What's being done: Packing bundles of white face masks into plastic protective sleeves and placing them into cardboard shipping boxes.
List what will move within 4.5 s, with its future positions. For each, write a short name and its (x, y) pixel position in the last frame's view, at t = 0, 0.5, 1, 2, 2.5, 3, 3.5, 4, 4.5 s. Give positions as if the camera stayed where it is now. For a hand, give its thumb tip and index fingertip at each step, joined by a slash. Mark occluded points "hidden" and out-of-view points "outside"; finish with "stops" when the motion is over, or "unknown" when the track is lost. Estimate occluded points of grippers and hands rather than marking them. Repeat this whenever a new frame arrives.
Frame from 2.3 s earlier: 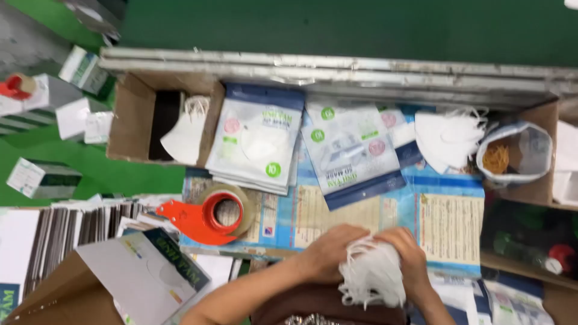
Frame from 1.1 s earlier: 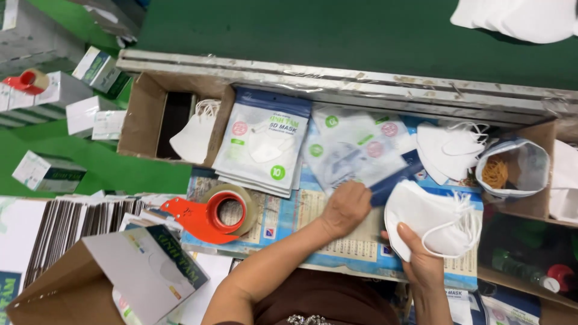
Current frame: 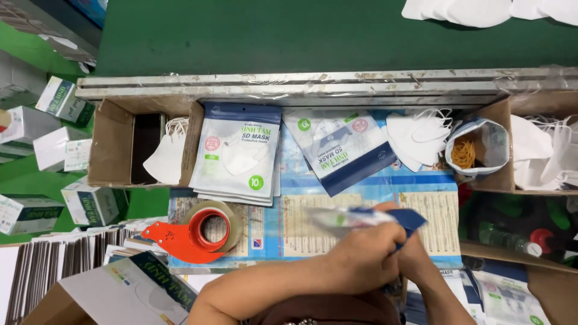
bundle of white face masks: (459, 12) (459, 12) (459, 12) outside (329, 151) (375, 235) (341, 265) (400, 231) (412, 212)
white and navy plastic mask sleeve: (370, 222) (371, 254) (373, 242) (227, 151) stops
left hand: (395, 257)/(400, 240) (385, 236)/(379, 226) (383, 238)/(379, 234) (216, 150)/(195, 133) (339, 177)/(339, 160) (324, 245)/(339, 203) (344, 255)/(350, 236) (349, 206)/(354, 193) (351, 186)/(353, 180)
right hand: (379, 229)/(378, 214) (406, 240)/(416, 213) (391, 256)/(395, 242) (411, 12)/outside (350, 200)/(353, 150) (383, 258)/(385, 223) (353, 248)/(359, 225) (378, 229)/(384, 206) (389, 209)/(389, 194)

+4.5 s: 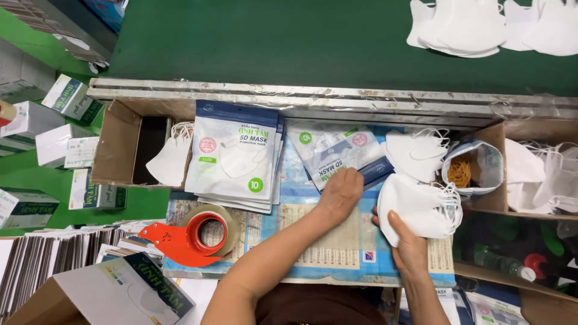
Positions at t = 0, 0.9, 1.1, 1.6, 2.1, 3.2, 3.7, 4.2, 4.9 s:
bundle of white face masks: (415, 208) (399, 215) (416, 215) hidden hidden hidden hidden hidden hidden
bundle of white face masks: (457, 27) (457, 27) (457, 27) (457, 27) (457, 27) (457, 27) (429, 6) (355, 191) (348, 232)
white and navy plastic mask sleeve: (343, 157) (352, 168) (361, 173) (384, 224) (386, 265) (233, 145) (230, 157) stops
left hand: (354, 189)/(356, 184) (361, 185)/(358, 183) (381, 213)/(380, 207) (400, 261)/(398, 245) (405, 261)/(404, 246) (224, 135)/(188, 117) (221, 149)/(196, 127) (346, 206)/(342, 186) (344, 246)/(346, 221)
right hand: (391, 212)/(391, 199) (373, 217)/(377, 202) (391, 217)/(389, 204) (384, 242)/(384, 226) (417, 259)/(423, 238) (326, 120)/(341, 87) (433, 38)/(438, 22) (371, 239)/(375, 188) (355, 246)/(361, 209)

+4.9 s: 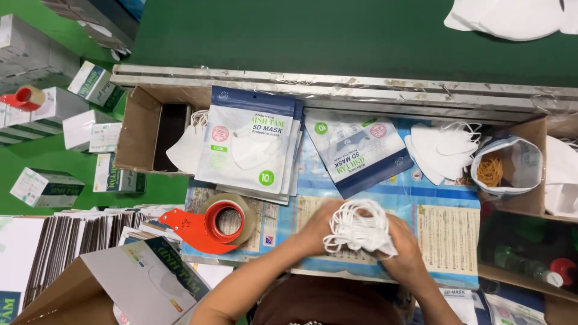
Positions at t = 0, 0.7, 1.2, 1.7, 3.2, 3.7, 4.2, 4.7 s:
bundle of white face masks: (361, 228) (439, 209) (428, 211) (411, 228) hidden hidden hidden hidden
white and navy plastic mask sleeve: (359, 153) (359, 159) (353, 158) (364, 168) (387, 292) (369, 273) (355, 266) (254, 153)
left hand: (356, 243)/(360, 218) (368, 198)/(373, 183) (359, 188)/(362, 182) (374, 198)/(374, 195) (393, 291)/(388, 277) (401, 295)/(400, 282) (362, 255)/(359, 239) (239, 147)/(209, 126)
right hand: (368, 245)/(375, 208) (403, 212)/(392, 205) (397, 216)/(401, 200) (378, 224)/(378, 213) (412, 283)/(427, 248) (392, 277)/(393, 271) (402, 288)/(401, 269) (311, 142)/(304, 144)

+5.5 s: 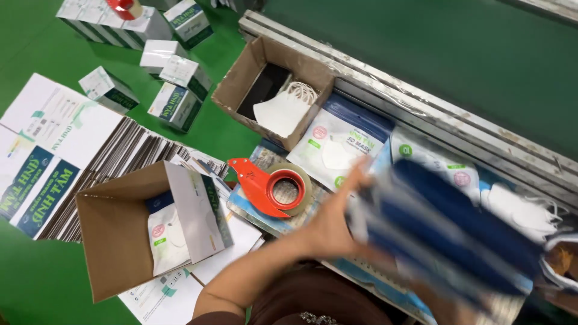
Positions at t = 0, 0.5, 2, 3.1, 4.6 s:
stack of filled mask sleeves: (438, 237) (407, 244) (174, 216) (163, 264) hidden
white and green cardboard mask box: (149, 230) (149, 230) (149, 230) (140, 266) (158, 245)
left hand: (381, 259)/(362, 159) (382, 244)/(378, 211) (176, 213)/(163, 204) (115, 236)/(102, 236) (146, 215)/(132, 224)
right hand: (407, 256)/(411, 242) (424, 308)/(464, 251) unknown

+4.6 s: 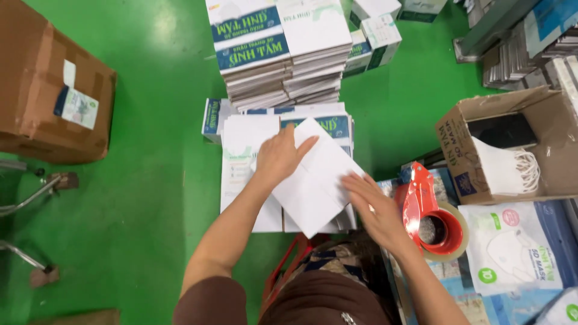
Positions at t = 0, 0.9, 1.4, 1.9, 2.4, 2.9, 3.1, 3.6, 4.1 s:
white and green cardboard mask box: (309, 177) (310, 184) (310, 184) (312, 178) (310, 179) (269, 171) (312, 68) hidden hidden
orange tape dispenser with tape roll: (428, 217) (332, 186) (329, 188) (324, 182) (403, 273) (370, 215) (424, 212) (431, 221) (431, 221)
left hand: (313, 142)/(290, 135) (291, 141)/(294, 132) (286, 137)/(290, 142) (286, 140)/(282, 137) (296, 147)/(288, 156) (230, 162)/(235, 170) (258, 102)/(258, 87) (471, 256)/(481, 247) (399, 317)/(400, 317)
right hand: (354, 203)/(353, 184) (344, 208)/(350, 183) (348, 215)/(354, 185) (327, 184)/(339, 166) (414, 281)/(417, 252) (363, 226)/(383, 204) (381, 229)/(409, 208) outside outside

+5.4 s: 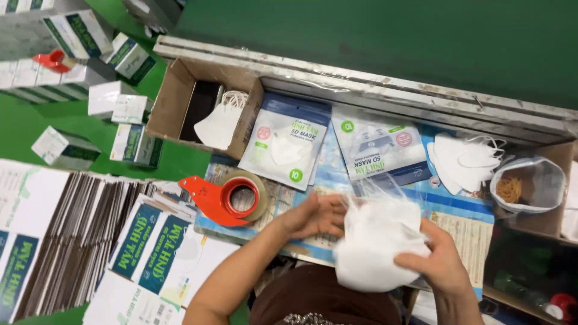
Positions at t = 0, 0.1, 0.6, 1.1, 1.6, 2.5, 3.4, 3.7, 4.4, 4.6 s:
bundle of white face masks: (379, 242) (386, 222) (384, 261) (470, 218) (468, 200) (495, 240) (443, 216) hidden hidden hidden
white and navy plastic mask sleeve: (381, 152) (381, 152) (381, 152) (389, 155) (386, 160) (345, 198) (389, 246) (381, 245) (381, 238) (371, 241)
left hand: (340, 236)/(362, 210) (343, 242)/(365, 220) (372, 254)/(382, 243) (389, 195)/(389, 192) (396, 199)/(397, 192) (349, 229)/(349, 217) (392, 232)/(401, 230) (407, 234)/(412, 229) (390, 227)/(386, 223) (388, 226)/(384, 221)
right hand: (396, 245)/(406, 215) (385, 245)/(394, 218) (372, 255)/(382, 221) (430, 221)/(427, 211) (410, 208)/(412, 193) (383, 230)/(392, 209) (419, 250)/(411, 241) (383, 251)/(382, 231) (392, 248)/(394, 241) (388, 245)/(391, 237)

